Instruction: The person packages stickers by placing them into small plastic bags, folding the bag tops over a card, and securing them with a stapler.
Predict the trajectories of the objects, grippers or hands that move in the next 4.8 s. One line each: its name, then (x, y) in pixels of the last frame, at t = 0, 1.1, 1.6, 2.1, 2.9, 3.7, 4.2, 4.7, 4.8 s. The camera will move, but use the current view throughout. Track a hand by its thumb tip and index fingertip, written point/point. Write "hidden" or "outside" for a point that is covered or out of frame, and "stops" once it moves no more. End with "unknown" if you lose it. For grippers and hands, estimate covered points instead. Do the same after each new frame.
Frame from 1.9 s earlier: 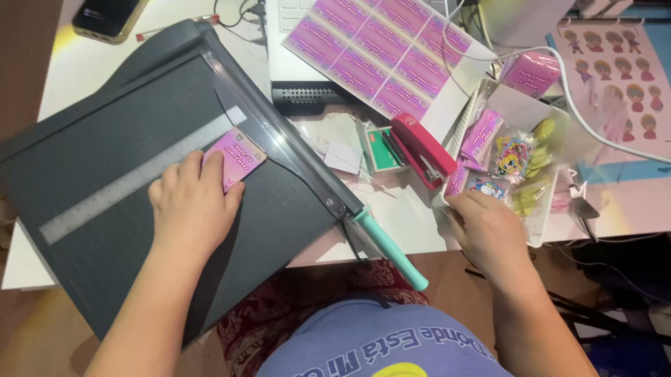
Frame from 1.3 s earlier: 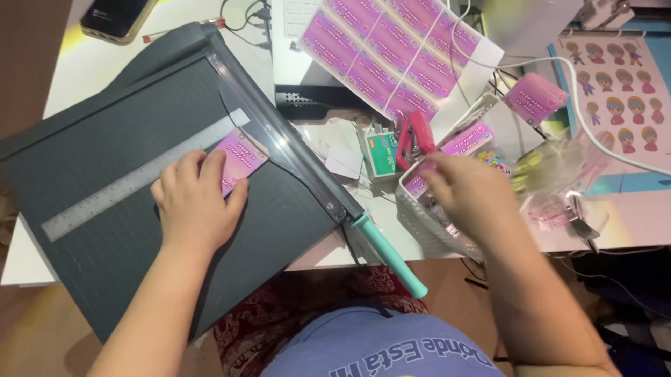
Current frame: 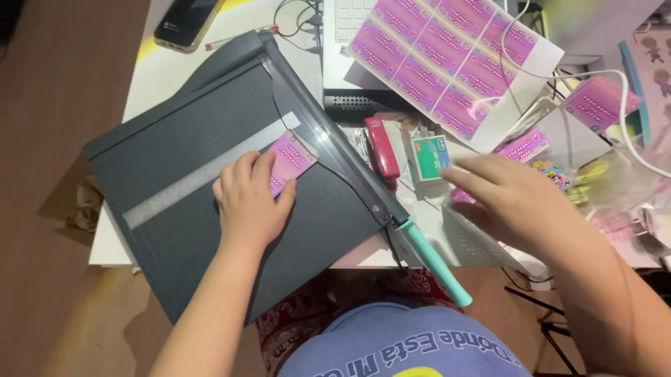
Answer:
white plastic basket: (519, 178) (528, 200) (525, 197) (519, 197) (517, 205) (518, 206) (501, 189) (480, 158) (481, 158)
green staple box: (430, 159) (430, 159) (430, 159) (430, 159) (430, 159) (430, 147) (345, 53) (310, 37) (311, 40)
left hand: (291, 182)/(272, 156) (291, 185)/(272, 156) (289, 184)/(271, 156) (290, 183)/(271, 157) (290, 184)/(270, 156) (425, 144)/(412, 131) (334, 63)/(333, 47) (304, 44)/(296, 35) (306, 48)/(297, 36)
right hand: (451, 206)/(442, 178) (506, 254)/(505, 242) (510, 264)/(509, 251) (456, 265)/(442, 244) (431, 241)/(421, 223) (465, 286)/(447, 257) (436, 251)/(426, 237) (411, 204)/(388, 177) (405, 199)/(388, 174)

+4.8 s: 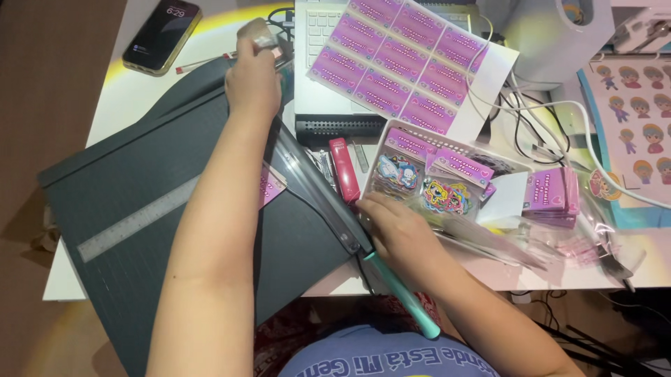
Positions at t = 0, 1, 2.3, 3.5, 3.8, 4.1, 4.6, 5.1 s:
green staple box: (281, 67) (275, 79) stops
large clear bags of character stickers: (493, 239) (517, 243) (445, 100) (423, 140) (409, 156) (409, 162) (409, 153) (409, 153)
left hand: (277, 73)/(269, 61) (496, 256)/(531, 192) (417, 84)/(407, 68) (422, 123)/(414, 80) (395, 122)/(363, 94) (358, 182)/(357, 145) (355, 162)/(366, 131) (372, 144)/(367, 123)
right hand: (375, 226)/(357, 202) (502, 293)/(503, 288) (423, 199)/(445, 166) (437, 153)/(439, 119) (421, 168)/(430, 148) (427, 158)/(432, 144) (410, 194)/(406, 157) (413, 191)/(415, 145)

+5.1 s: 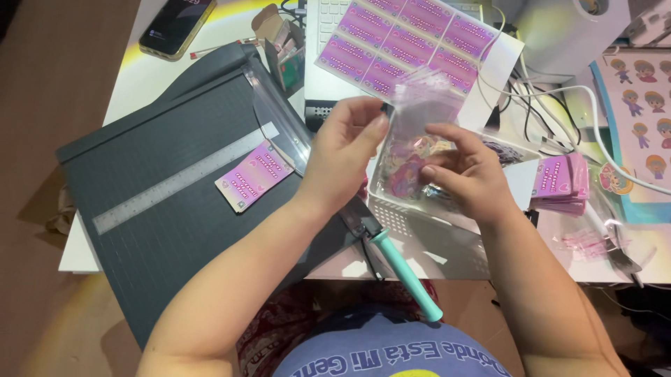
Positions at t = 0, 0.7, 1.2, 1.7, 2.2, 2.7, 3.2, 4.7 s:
bunch of pink character stickers: (411, 174) (284, 221) (303, 201) (296, 198) (294, 201) (300, 209) (282, 182) (270, 190)
small clear plastic bag: hidden (269, 197) (284, 183) (300, 168) (314, 154) (345, 158) (342, 202) (325, 210)
paper cutter with teal handle: (212, 197) (212, 201) (202, 204) (199, 200) stops
left hand: (384, 123)/(380, 104) (273, 217)/(266, 175) (295, 181)/(290, 148) (289, 180)/(281, 156) (296, 188)/(282, 150) (293, 201)/(276, 153) (278, 159)/(257, 137) (285, 196)/(285, 186)
right hand: (424, 175)/(427, 129) (365, 242)/(356, 208) (362, 219)/(357, 179) (357, 234)/(392, 221) (359, 216)/(375, 202) (349, 154)/(353, 157) (370, 185)/(352, 185) (347, 185)/(351, 190)

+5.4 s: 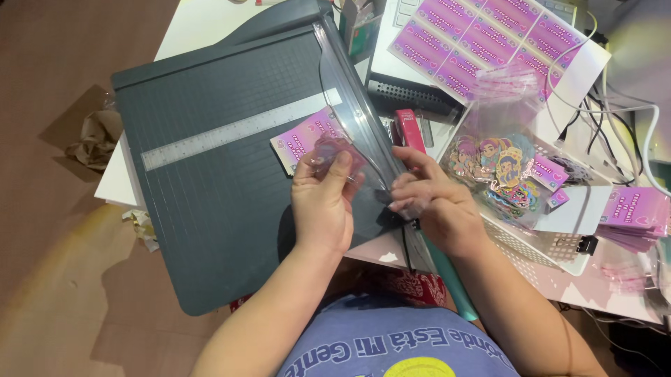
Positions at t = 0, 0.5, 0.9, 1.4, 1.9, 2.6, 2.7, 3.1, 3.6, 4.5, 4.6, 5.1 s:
bunch of pink character stickers: (333, 157) (373, 146) (399, 147) (404, 158) (407, 159) (404, 172) (404, 172) (394, 177) (399, 181) (403, 188) (407, 184) (404, 200)
small clear plastic bag: (411, 201) (423, 194) (439, 202) (441, 197) (440, 199) (440, 200) (434, 195) (444, 202) (430, 197) (422, 192) (444, 184) (423, 205)
left hand: (347, 153)/(332, 154) (370, 151)/(390, 161) (369, 149)/(386, 110) (392, 147)/(379, 150) (396, 154)/(383, 155) (402, 167)/(393, 139) (404, 170)/(395, 143) (410, 183)/(407, 151) (409, 189)/(411, 156) (385, 198)/(373, 148) (371, 193)/(357, 144) (377, 197)/(366, 152)
right hand: (422, 198)/(400, 196) (410, 194)/(409, 178) (415, 192)/(427, 178) (414, 192)/(428, 183) (415, 190)/(423, 183) (416, 188)/(417, 177) (415, 189)/(416, 179) (420, 184)/(413, 188) (416, 190)/(412, 187) (428, 184)/(426, 184) (439, 181)/(434, 182) (429, 205)/(427, 202)

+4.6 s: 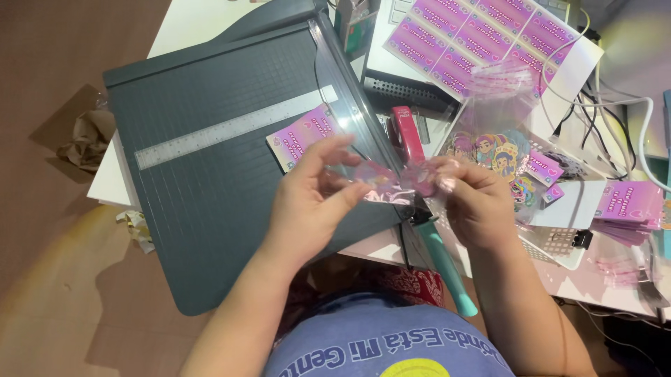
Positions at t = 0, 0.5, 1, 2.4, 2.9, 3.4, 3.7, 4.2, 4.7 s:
bunch of pink character stickers: (404, 180) (402, 196) (405, 187) (387, 198) (411, 187) (436, 192) (428, 208) (417, 223) (402, 233)
small clear plastic bag: (440, 180) (420, 200) (414, 200) (412, 208) (438, 201) hidden hidden hidden hidden
single pink character sticker: hidden hidden hidden (364, 214) (364, 214) (364, 214) (364, 214) (379, 241) hidden
left hand: (369, 190)/(354, 141) (374, 193)/(363, 148) (347, 172)/(331, 139) (373, 198)/(366, 166) (323, 167)/(307, 133) (291, 163)/(281, 127) (337, 184)/(335, 173) (372, 237)/(372, 231) (393, 233)/(404, 241)
right hand: (436, 177)/(431, 178) (426, 201)/(424, 198) (415, 197)/(422, 189) (395, 207)/(398, 193) (421, 192)/(425, 189) (446, 196)/(448, 199) (440, 214)/(445, 214) (434, 228)/(437, 228) (408, 226)/(412, 229)

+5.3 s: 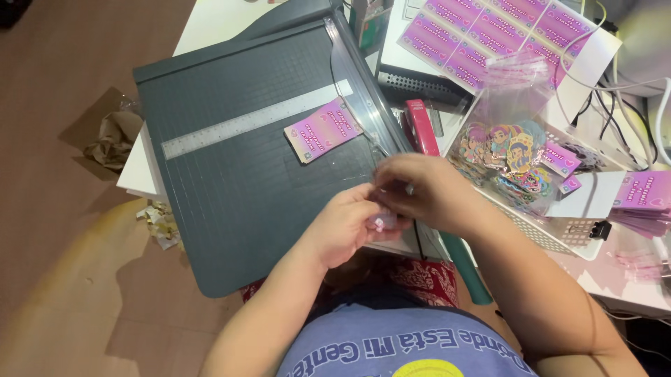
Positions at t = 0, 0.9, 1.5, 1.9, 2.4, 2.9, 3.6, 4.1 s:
bunch of pink character stickers: (384, 220) (373, 176) (373, 178) (376, 181) (371, 180) stops
left hand: (387, 205)/(399, 190) (376, 185)/(372, 157) (378, 187)/(373, 158) (381, 189)/(375, 156) (371, 187)/(369, 159) (377, 184)/(366, 152) (373, 178)/(367, 158) (370, 179)/(365, 163)
right hand: (382, 201)/(376, 189) (384, 176)/(388, 163) (391, 180)/(397, 175) (387, 176)/(390, 164) (410, 165)/(416, 165) (390, 175)/(395, 171) (385, 174)/(390, 156) (384, 178)/(379, 152)

